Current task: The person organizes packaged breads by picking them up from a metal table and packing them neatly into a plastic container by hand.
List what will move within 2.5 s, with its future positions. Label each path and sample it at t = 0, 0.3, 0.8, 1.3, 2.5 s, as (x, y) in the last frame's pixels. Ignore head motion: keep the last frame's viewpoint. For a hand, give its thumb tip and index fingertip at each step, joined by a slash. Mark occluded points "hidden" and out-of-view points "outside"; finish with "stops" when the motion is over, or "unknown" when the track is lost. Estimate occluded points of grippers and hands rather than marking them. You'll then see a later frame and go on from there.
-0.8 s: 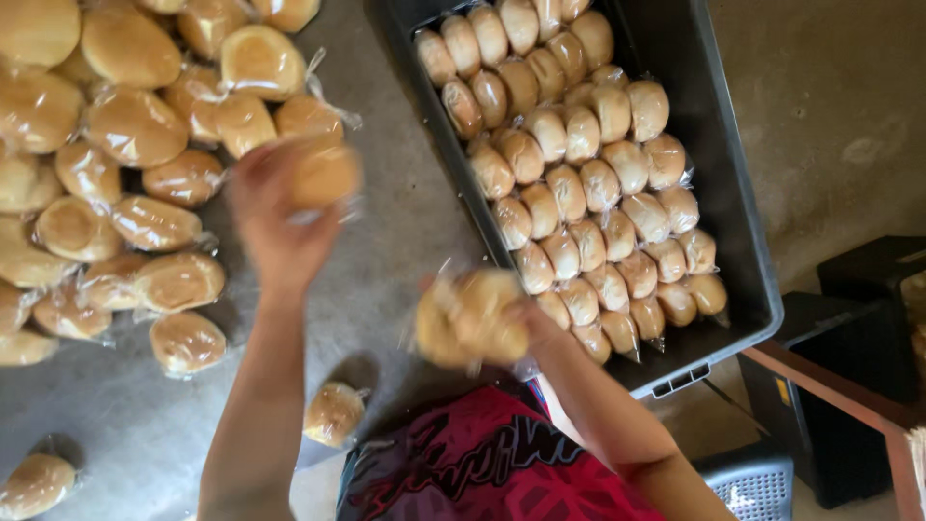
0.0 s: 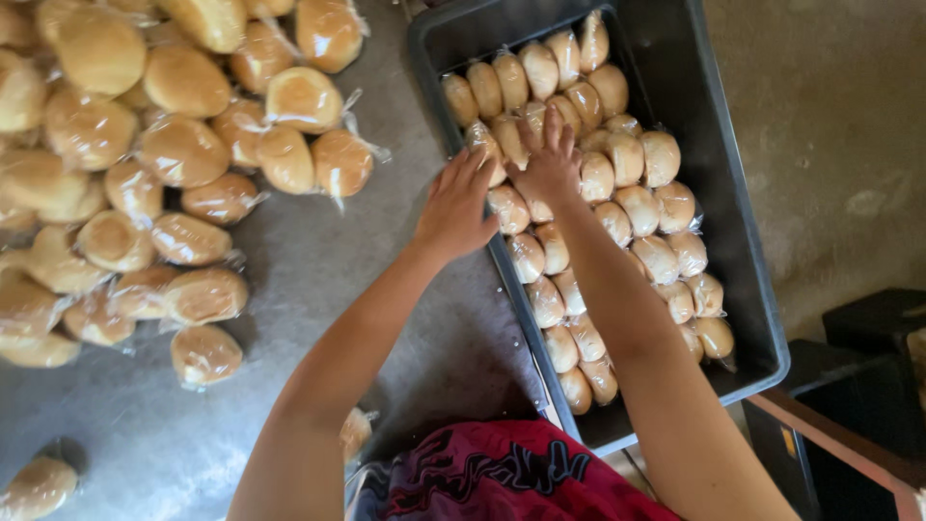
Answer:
bunch of plastic-wrapped buns: (514, 140) (487, 124) stops
plastic-wrapped bread bun: (353, 431) (353, 431) (306, 433) (341, 430) (478, 461)
plastic-wrapped bread bun: (205, 355) (205, 355) (186, 341) (181, 341) (427, 445)
left hand: (491, 216)/(484, 155) (267, 314)/(234, 286) (221, 340)/(167, 317) (217, 333)/(180, 304) (206, 303)/(184, 251)
right hand: (506, 168)/(518, 118) (422, 221)/(433, 194) (316, 453)/(299, 402) (366, 404)/(331, 385) (503, 471)/(447, 447)

